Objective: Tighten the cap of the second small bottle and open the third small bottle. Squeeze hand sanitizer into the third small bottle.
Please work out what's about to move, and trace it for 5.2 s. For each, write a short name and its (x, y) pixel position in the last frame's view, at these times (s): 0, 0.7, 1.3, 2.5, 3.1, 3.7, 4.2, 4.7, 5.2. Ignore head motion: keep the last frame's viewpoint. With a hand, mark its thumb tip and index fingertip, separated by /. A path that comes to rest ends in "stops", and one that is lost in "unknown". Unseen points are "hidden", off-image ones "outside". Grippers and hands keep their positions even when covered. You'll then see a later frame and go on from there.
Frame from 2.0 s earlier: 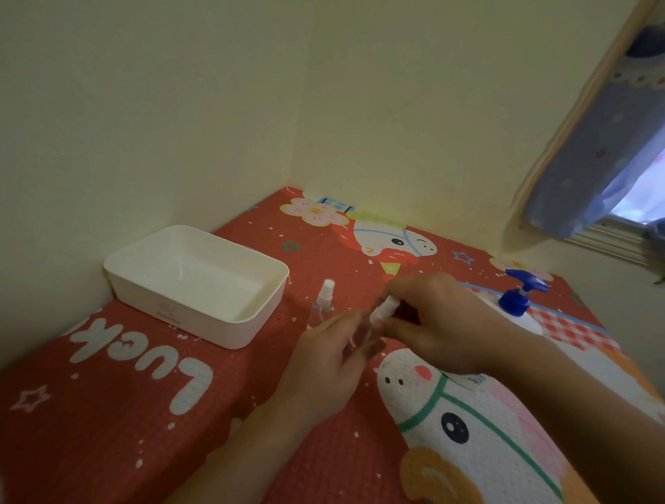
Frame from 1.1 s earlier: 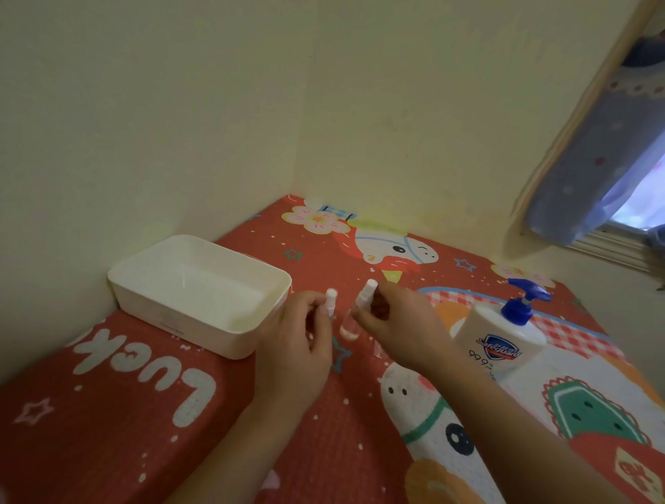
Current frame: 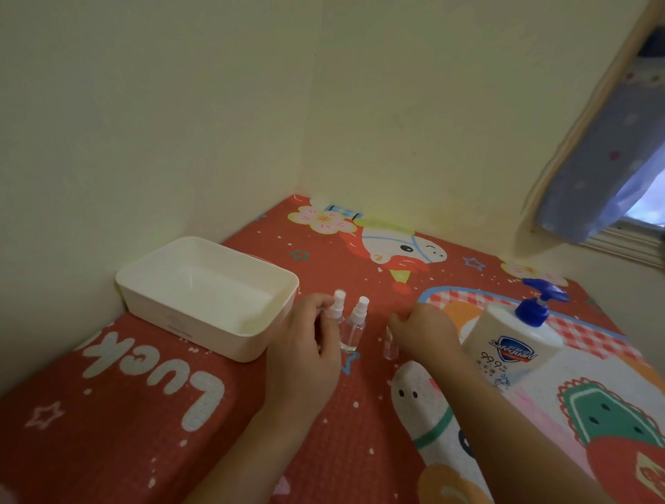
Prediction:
small clear bottle: (392, 344) (402, 343) (382, 346) (381, 345) (375, 339) (349, 328) (350, 328) (363, 333) (447, 322)
white spray cap with dip tube: hidden (417, 312) (406, 339) (423, 340) (443, 335) (401, 342) (382, 347) (388, 350) (388, 350)
left hand: (329, 308)/(335, 300) (394, 356)/(387, 331) (389, 351)/(388, 330) (384, 354)/(386, 333) (382, 350)/(377, 328) (365, 331)/(350, 316) (365, 329)/(355, 315) (380, 338)/(366, 322) (466, 325)/(457, 312)
right hand: (394, 313)/(400, 334) (402, 324)/(404, 329) (402, 308)/(403, 345) (392, 334)/(402, 296) (426, 338)/(416, 318) (399, 335)/(398, 327) (378, 343)/(384, 347) (471, 339)/(467, 331) (513, 331)/(550, 306)

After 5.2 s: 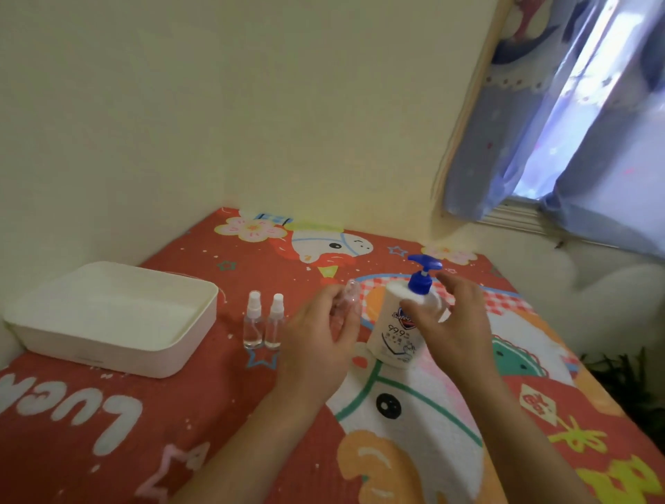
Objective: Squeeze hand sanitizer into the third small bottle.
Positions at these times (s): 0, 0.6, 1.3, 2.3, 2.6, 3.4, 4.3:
small clear bottle: (344, 301) (363, 314) (382, 316) (374, 315) (379, 307) (378, 316) (380, 317)
white hand sanitizer bottle with blue pump: (403, 325) (413, 355) (420, 378) (411, 372) stops
left hand: (358, 301)/(353, 292) (375, 313)/(373, 297) (391, 313)/(398, 288) (389, 317)/(389, 299) (394, 308)/(395, 289) (391, 319)/(394, 300) (396, 320)/(396, 303)
right hand: (406, 301)/(435, 275) (402, 341)/(415, 303) (426, 280)/(405, 304) (412, 300)/(418, 302) (410, 282)/(405, 314) (415, 308)/(411, 311) (421, 303)/(410, 308)

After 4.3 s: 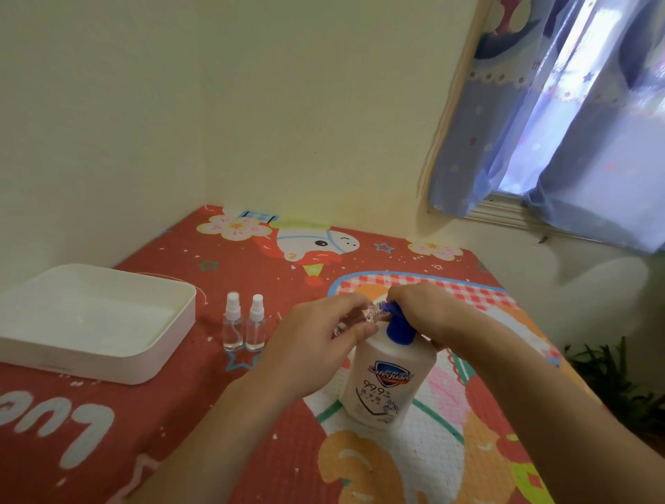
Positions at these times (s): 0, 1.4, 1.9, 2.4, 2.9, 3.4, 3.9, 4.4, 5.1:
left hand: (373, 320)/(374, 303) (381, 310)/(383, 295) (375, 318)/(376, 300) (377, 308)/(380, 293) (374, 317)/(375, 302) (378, 310)/(381, 294) (373, 318)/(377, 300) (380, 309)/(382, 294) (373, 318)/(378, 296)
right hand: (400, 302)/(390, 307) (386, 276)/(390, 314) (400, 303)/(390, 304) (386, 270)/(387, 312) (398, 296)/(390, 304) (386, 271)/(383, 318) (398, 300)/(389, 306) (387, 271)/(387, 308) (398, 298)/(392, 305)

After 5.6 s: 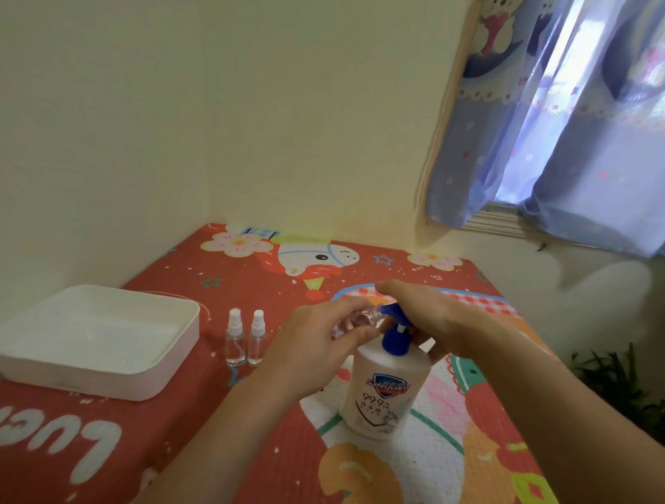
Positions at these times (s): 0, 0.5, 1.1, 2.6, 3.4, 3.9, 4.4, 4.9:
small clear bottle: (356, 322) (354, 329) (357, 321) (357, 325) (359, 326) (358, 327) (338, 320) (296, 325)
white hand sanitizer bottle with blue pump: (384, 388) (385, 388) (384, 387) (382, 388) (384, 388) (382, 389) (383, 371) (384, 341)
left hand: (374, 325)/(378, 304) (368, 334)/(372, 314) (374, 326)/(377, 306) (373, 330)/(377, 310) (376, 328)/(380, 309) (375, 329)/(375, 306) (353, 320)/(351, 308) (311, 322)/(310, 316)
right hand: (376, 288)/(380, 322) (392, 315)/(386, 322) (379, 304)/(379, 322) (395, 312)/(387, 316) (401, 272)/(382, 304) (376, 388)/(379, 325) (378, 363)/(385, 326) (381, 331)/(393, 301)

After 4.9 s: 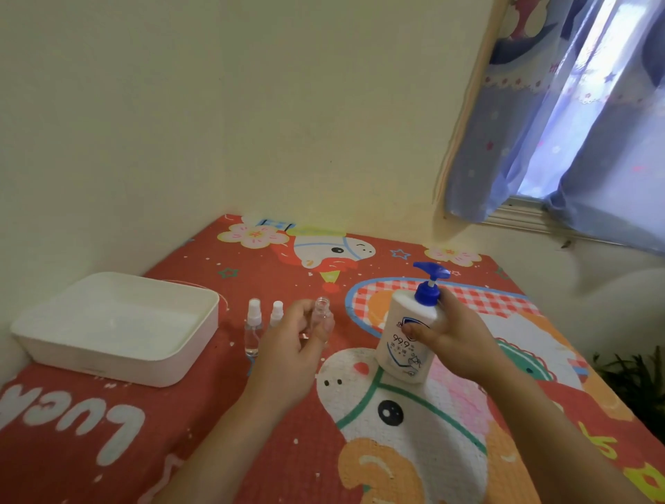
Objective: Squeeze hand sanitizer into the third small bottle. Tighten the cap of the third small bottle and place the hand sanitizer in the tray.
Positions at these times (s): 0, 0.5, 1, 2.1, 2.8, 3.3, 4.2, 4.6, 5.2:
small clear bottle: (317, 317) (303, 321) (283, 326) (286, 333) (296, 346) (296, 343) (292, 344) (296, 340) (295, 338)
white spray cap with dip tube: (305, 345) (305, 345) (305, 345) (334, 296) (316, 331) (313, 326) (310, 329) (310, 318) (306, 315)
left hand: (332, 314)/(331, 309) (318, 320)/(320, 314) (300, 328)/(298, 309) (293, 342)/(292, 322) (303, 352)/(309, 332) (301, 353)/(308, 334) (301, 350)/(309, 329) (307, 343)/(314, 317) (300, 344)/(307, 324)
right hand: (402, 325)/(415, 295) (427, 309)/(438, 303) (316, 343)/(319, 336) (331, 291)/(331, 309) (317, 332)/(309, 319) (308, 337)/(310, 293) (303, 332)/(306, 320) (302, 334)/(301, 324) (299, 326)/(307, 337)

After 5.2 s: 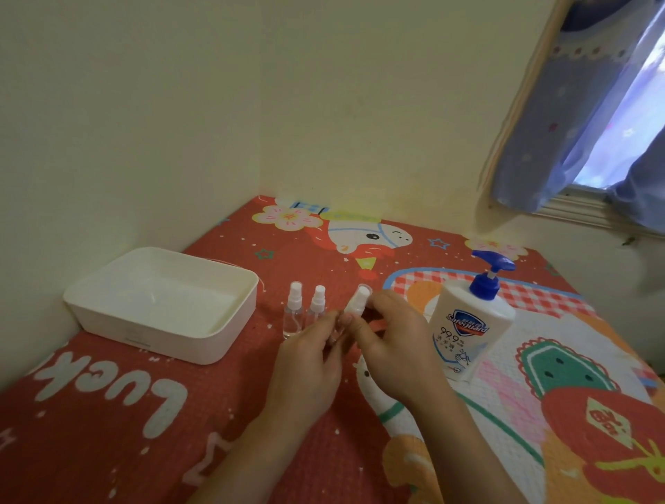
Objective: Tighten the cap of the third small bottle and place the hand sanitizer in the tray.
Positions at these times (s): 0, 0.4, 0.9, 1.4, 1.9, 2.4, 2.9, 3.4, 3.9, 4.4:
white spray cap with dip tube: (357, 301) (348, 304) (341, 308) stops
white hand sanitizer bottle with blue pump: (465, 330) (465, 330) (465, 330) (465, 330) (465, 330) (465, 330) (476, 333) (419, 310) (231, 254) (151, 237)
left hand: (345, 331)/(353, 311) (297, 310)/(306, 319) (300, 311)/(307, 327) (324, 315)/(326, 338) (401, 340)/(411, 332) (448, 327)/(434, 279) (472, 316)/(462, 274) (425, 288)/(406, 239) (242, 228)/(208, 186) (162, 220)/(112, 199)
right hand: (346, 313)/(355, 325) (341, 311)/(343, 323) (332, 325)/(335, 328) (366, 334)/(358, 326) (445, 374)/(441, 378) (466, 339)/(509, 305) (486, 321)/(505, 280) (436, 286)/(446, 228) (246, 224)/(247, 173) (166, 215)/(152, 182)

